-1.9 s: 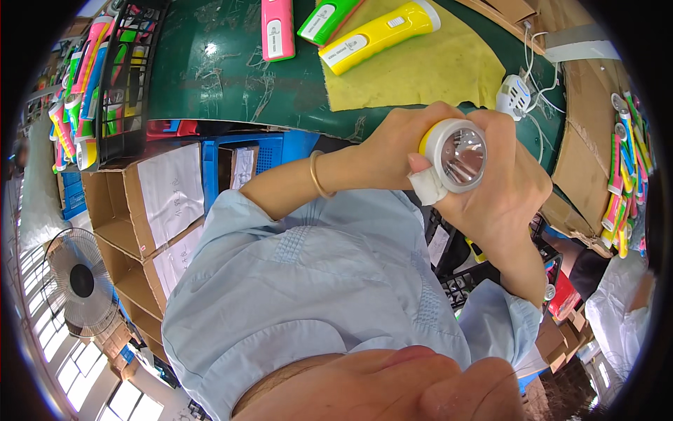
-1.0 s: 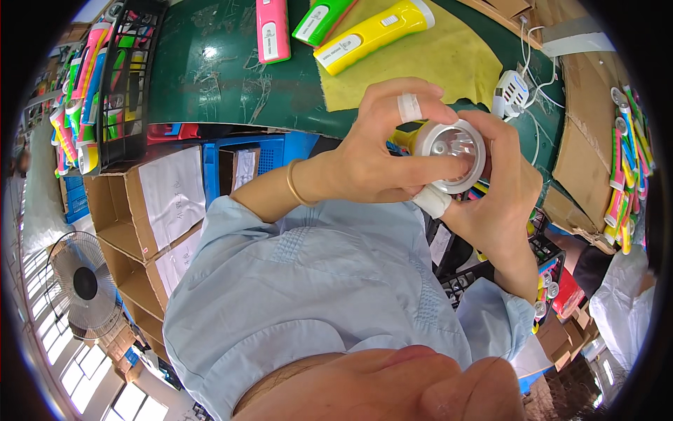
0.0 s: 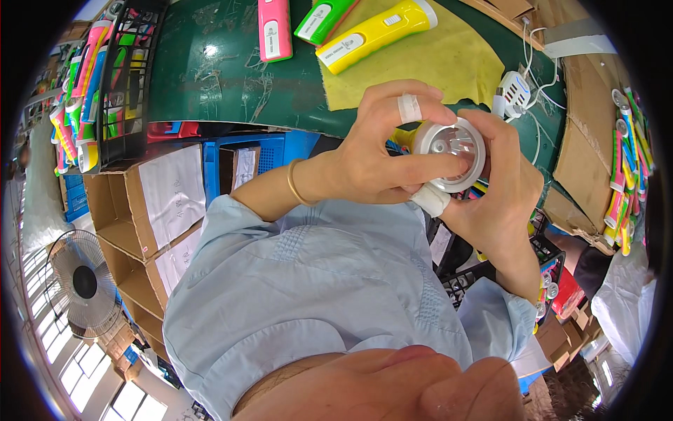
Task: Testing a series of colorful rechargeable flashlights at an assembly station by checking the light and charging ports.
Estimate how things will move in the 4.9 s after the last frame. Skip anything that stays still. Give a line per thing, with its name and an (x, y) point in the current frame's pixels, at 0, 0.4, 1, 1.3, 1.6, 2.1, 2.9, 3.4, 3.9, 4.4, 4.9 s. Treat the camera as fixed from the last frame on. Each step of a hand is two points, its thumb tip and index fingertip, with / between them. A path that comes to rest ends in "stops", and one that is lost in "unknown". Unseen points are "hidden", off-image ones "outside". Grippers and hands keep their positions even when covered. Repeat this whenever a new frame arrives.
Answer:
blue and yellow flashlight: (442, 153) (442, 155) (449, 152) (443, 152) (437, 149) (440, 149) (425, 137) (414, 93) (414, 107) (434, 141) (433, 144)
white charging cable: (493, 96) (493, 96) (493, 96) (493, 96) (493, 96) (493, 96) (493, 96) (444, 166) (445, 170) (518, 146) (518, 160)
left hand: (427, 164)/(462, 168) (435, 192)/(463, 130) (452, 174)/(456, 123) (439, 189)/(459, 130) (434, 200)/(456, 126) (454, 189)/(470, 142) (441, 154)/(440, 112) (445, 52)/(453, 68) (438, 76)/(444, 86) (438, 190)/(453, 104) (436, 193)/(453, 109)
right hand: (417, 171)/(468, 115) (410, 182)/(469, 110) (412, 162)/(470, 122) (413, 179)/(472, 116) (412, 175)/(467, 113) (459, 152)/(477, 99) (457, 88)/(465, 99) (473, 112)/(480, 90) (476, 128)/(469, 101) (470, 161)/(469, 118) (469, 168)/(467, 134)

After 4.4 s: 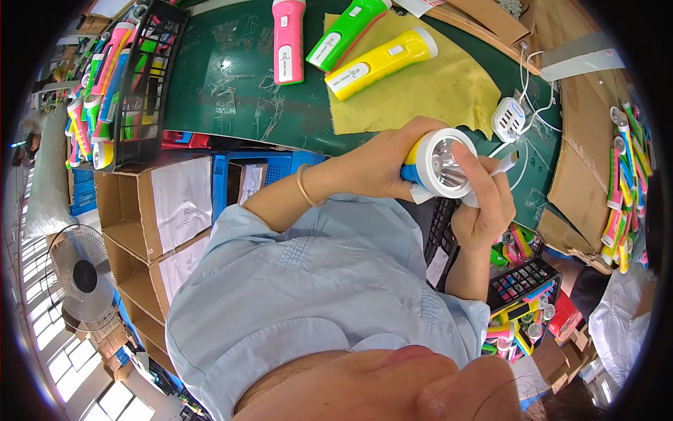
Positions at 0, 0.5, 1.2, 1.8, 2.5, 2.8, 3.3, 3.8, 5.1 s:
blue and yellow flashlight: (431, 165) (430, 168) (416, 126) (609, 133) (609, 133) (609, 133) (609, 133) (609, 133) hidden
blue and green flashlight: outside outside outside outside (311, 48) (370, 124) (401, 105) (397, 99) (367, 97)
white charging cable: (496, 168) (496, 181) (469, 176) (446, 184) (437, 160) (444, 187) (439, 197) (464, 178) (407, 176)
left hand: (431, 211)/(447, 131) (429, 214)/(446, 136) (377, 70)/(441, 81) outside (366, 57)/(364, 41) (378, 104)/(415, 81) (424, 80)/(434, 83) (416, 63)/(431, 79) (396, 57)/(417, 69)
right hand: (461, 184)/(459, 144) (459, 190)/(456, 159) (395, 183)/(420, 160) (556, 179)/(564, 169) (385, 117)/(404, 82) (396, 152)/(401, 142) (467, 195)/(472, 163) (428, 176)/(425, 169) (421, 188)/(415, 165)

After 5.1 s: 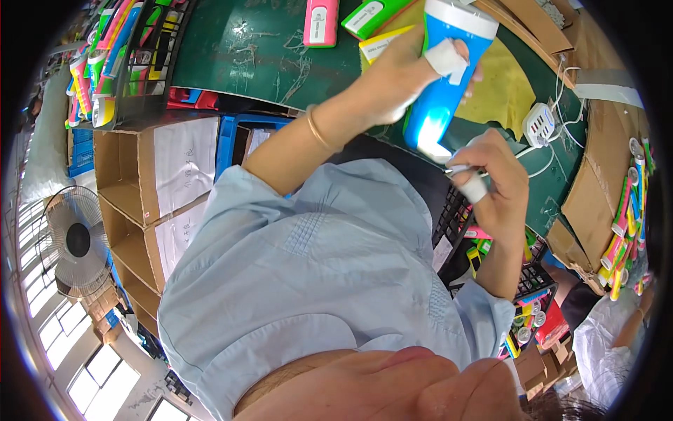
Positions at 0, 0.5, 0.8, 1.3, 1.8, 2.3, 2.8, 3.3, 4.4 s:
blue and green flashlight: (447, 79) (451, 158) (439, 175) (432, 107) (451, 111) (461, 118) (457, 111) (458, 92) hidden
white charging cable: (459, 171) (499, 171) (491, 175) (498, 171) (461, 180) (458, 182) (505, 169) (503, 170) (465, 181)
left hand: (457, 43)/(470, 59) (440, 183)/(468, 129) (437, 189)/(466, 151) (460, 112)/(448, 80) (461, 143)/(459, 74) (471, 141)/(457, 67) (458, 34)/(474, 70) outside/(477, 39) unknown
right hand: (453, 181)/(453, 156) (417, 169)/(446, 143) (411, 169)/(430, 147) (467, 160)/(456, 162) (474, 135)/(469, 153) (477, 151)/(474, 155) (452, 123)/(444, 107) (433, 122)/(463, 108) (486, 150)/(468, 141)

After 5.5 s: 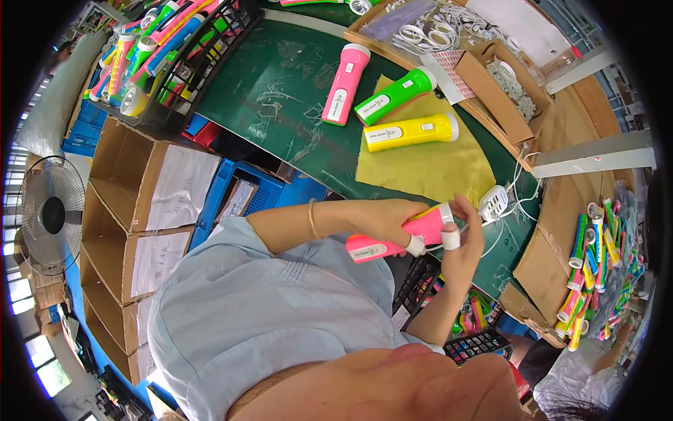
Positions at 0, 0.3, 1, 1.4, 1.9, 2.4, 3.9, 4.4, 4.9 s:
pink and yellow flashlight: (402, 234) (400, 195) (445, 126) (429, 171) (408, 165) (398, 242) (405, 167) (404, 174) (574, 232)
white charging cable: (484, 226) (424, 249) (428, 248) (418, 246) (442, 243) (445, 241) (432, 245) (458, 236) (435, 252)
left hand: (422, 252)/(428, 233) (425, 179)/(426, 185) (456, 129)/(444, 90) (443, 153)/(450, 158) (406, 116)/(438, 144) (401, 254)/(426, 219) (428, 194)/(429, 156) (417, 149)/(439, 142) (344, 19)/(336, 6)
right hand: (447, 217)/(457, 199) (459, 221)/(461, 200) (448, 224)/(448, 213) (436, 206)/(440, 199) (383, 255)/(382, 239) (389, 225)/(404, 210) (463, 228)/(471, 213) (397, 207)/(426, 199) (503, 247)/(514, 241)

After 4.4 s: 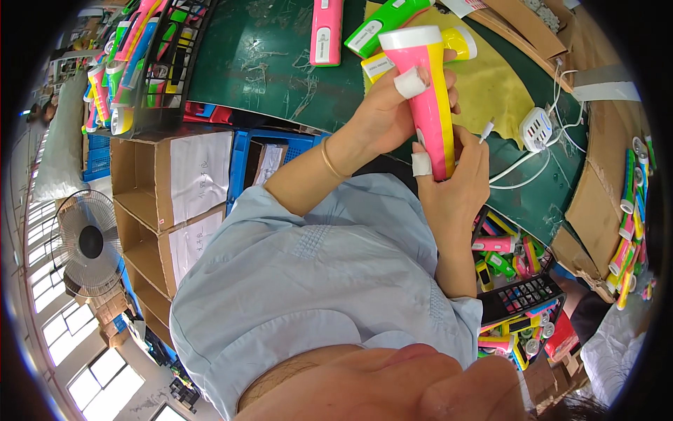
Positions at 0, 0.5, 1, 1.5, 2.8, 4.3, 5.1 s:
pink and yellow flashlight: (427, 105) (627, 174) (627, 174) (627, 174) (627, 174) hidden hidden
green and pink flashlight: hidden outside outside (454, 84) (454, 101) (452, 158) (444, 169)
white charging cable: (498, 177) (476, 193) (516, 161) (458, 189) (456, 190) (514, 171) (506, 174)
left hand: (423, 73)/(454, 62) outside outside (414, 108)/(423, 58) (468, 74)/(476, 66) (418, 182)/(467, 122) (436, 184)/(454, 129)
right hand: (421, 146)/(453, 133) (553, 187)/(565, 180) (471, 142)/(464, 130) (489, 103)/(488, 77) (476, 166)/(471, 156) (409, 187)/(435, 150) (471, 171)/(464, 168)

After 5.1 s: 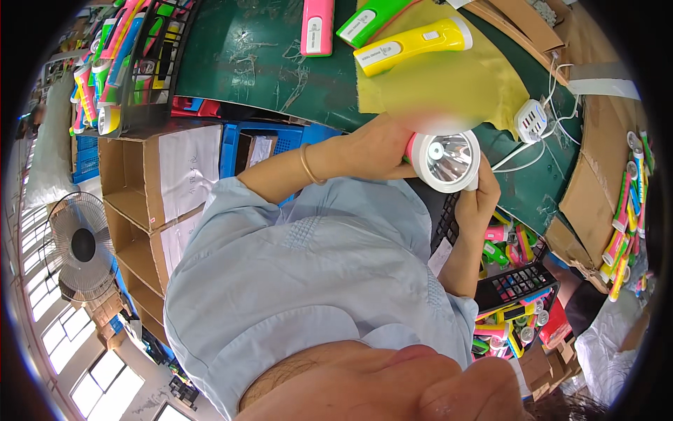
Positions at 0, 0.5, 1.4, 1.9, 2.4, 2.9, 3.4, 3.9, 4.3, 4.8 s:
green and pink flashlight: (436, 158) (438, 120) (410, 71) (430, 74) (597, 219) stops
blue and pink flashlight: hidden hidden hidden hidden outside (463, 77) (429, 84) (440, 91) (446, 27) (436, 79)
white charging cable: (501, 164) (454, 182) (459, 184) (509, 153) (463, 186) (502, 151) (493, 166) (496, 167) (460, 180) (447, 179)
left hand: (430, 174)/(449, 118) (443, 152)/(437, 68) (431, 76)/(428, 35) (423, 59)/(438, 17) outside (438, 79)/(447, 43) (447, 56)/(449, 63) (458, 67)/(463, 66) (470, 47)/(434, 1) (471, 63)/(464, 68)
right hand: (466, 161)/(458, 157) (482, 166)/(468, 178) (527, 167)/(540, 137) (442, 119)/(478, 117) (504, 150)/(499, 137) (453, 136)/(461, 114) (448, 149)/(449, 133) (464, 158)/(461, 139) (493, 140)/(488, 131) (467, 118)/(461, 103)

